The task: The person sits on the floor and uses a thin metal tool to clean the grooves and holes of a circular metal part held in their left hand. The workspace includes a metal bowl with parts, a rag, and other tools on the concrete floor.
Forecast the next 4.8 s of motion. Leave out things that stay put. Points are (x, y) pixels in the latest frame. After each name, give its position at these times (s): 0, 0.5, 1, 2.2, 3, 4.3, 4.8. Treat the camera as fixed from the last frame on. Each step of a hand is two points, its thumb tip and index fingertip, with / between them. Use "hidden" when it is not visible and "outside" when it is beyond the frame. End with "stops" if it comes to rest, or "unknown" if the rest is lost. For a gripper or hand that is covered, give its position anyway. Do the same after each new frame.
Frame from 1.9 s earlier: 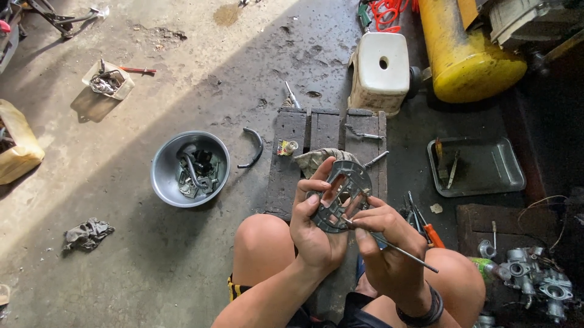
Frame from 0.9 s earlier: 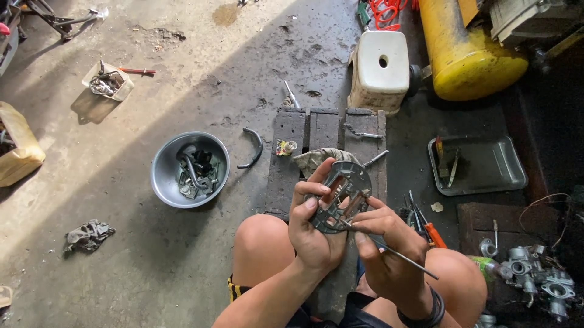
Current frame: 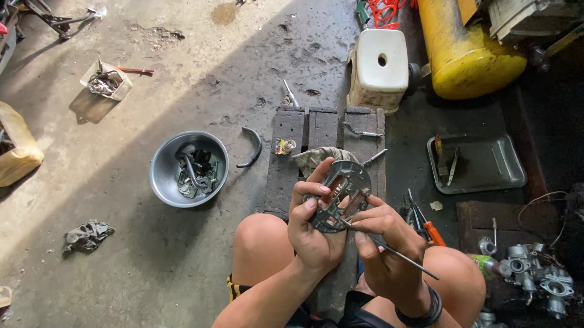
right hand: (361, 231)/(357, 232) (365, 232)/(360, 231) (361, 231)/(356, 232) (358, 226)/(352, 224) (359, 225)/(353, 223) (363, 221)/(357, 219) (363, 222)/(358, 219)

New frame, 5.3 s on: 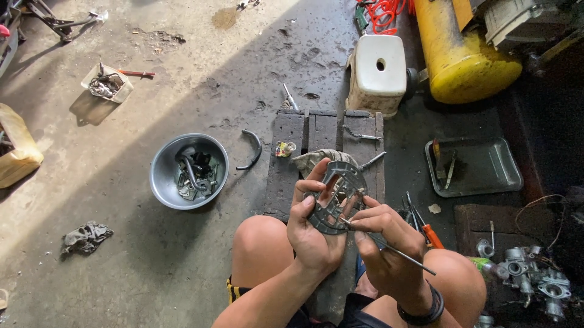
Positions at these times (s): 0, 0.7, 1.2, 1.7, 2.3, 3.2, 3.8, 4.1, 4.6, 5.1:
circular gray metal plate with slots: (337, 198) (341, 199) (350, 210) (348, 205) (354, 209) (357, 211) (360, 217) stops
thin metal rod tool: (388, 246) (416, 241) (442, 241) (412, 243) (408, 244) (421, 238) (432, 243) stops
left hand: (313, 200)/(321, 192) (329, 205)/(326, 197) (332, 222)/(330, 217) (323, 208)/(325, 198) (332, 212)/(330, 206) (336, 214)/(336, 205) (343, 216)/(343, 209) stops
right hand: (360, 230)/(355, 230) (386, 231)/(378, 228) (414, 233)/(416, 224) (382, 221)/(385, 220) (381, 220)/(388, 224) (390, 223)/(393, 218) (401, 227)/(396, 225) stops

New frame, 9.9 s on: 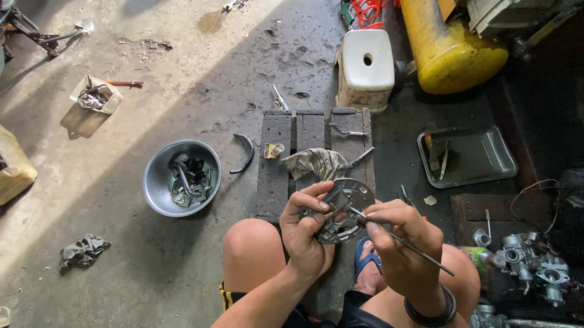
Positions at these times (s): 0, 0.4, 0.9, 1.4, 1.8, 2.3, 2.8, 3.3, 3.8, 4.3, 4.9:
circular gray metal plate with slots: (342, 210) (345, 212) (342, 209) (341, 209) (342, 209) (341, 209) (340, 207) (339, 208) (337, 206) (336, 206) (329, 212)
thin metal rod tool: (401, 241) (406, 244) (397, 241) (397, 241) (398, 239) (399, 238) (392, 242) (394, 240) (388, 238) (410, 236) (408, 208)
left hand: (323, 217)/(322, 213) (327, 217)/(327, 213) (323, 218)/(325, 212) (325, 215)/(324, 210) (324, 215)/(324, 211) (322, 216)/(325, 210) (322, 215)/(324, 214) (320, 219)/(327, 217) (318, 214)/(321, 214) (318, 207)/(323, 207) (291, 220)/(312, 161)
right hand: (373, 223)/(369, 220) (379, 223)/(374, 222) (371, 220)/(371, 218) (372, 220)/(370, 217) (374, 217)/(373, 216) (374, 216)/(373, 215) (369, 219)/(367, 218) (372, 219)/(369, 216) (365, 218)/(364, 213) (385, 217)/(383, 214) (396, 201)/(391, 195)

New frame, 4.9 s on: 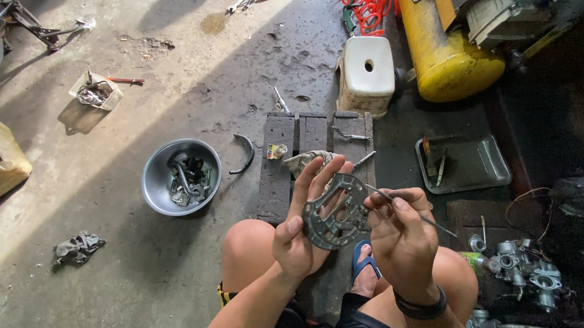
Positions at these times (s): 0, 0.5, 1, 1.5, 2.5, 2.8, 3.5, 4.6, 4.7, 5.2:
circular gray metal plate with slots: (337, 211) (332, 216) (336, 227) (342, 228) stops
thin metal rod tool: (411, 210) (404, 233) (418, 259) (391, 260) (398, 257) (398, 257) (402, 253) (383, 270) (383, 273) (377, 276)
left hand: (301, 218)/(320, 161) (307, 209)/(340, 159) (307, 207)/(356, 172) (317, 205)/(369, 179) (326, 211)/(371, 181) (331, 211)/(374, 183) (332, 213)/(374, 184) (317, 213)/(372, 184) stops
right hand: (399, 204)/(394, 197) (388, 225)/(380, 213) (395, 236)/(405, 232) (360, 237)/(363, 238) (364, 234)/(366, 234) (364, 235)/(361, 235) (370, 231)/(368, 233) (351, 242)/(355, 244) (348, 247)/(355, 251) (344, 249)/(351, 253)

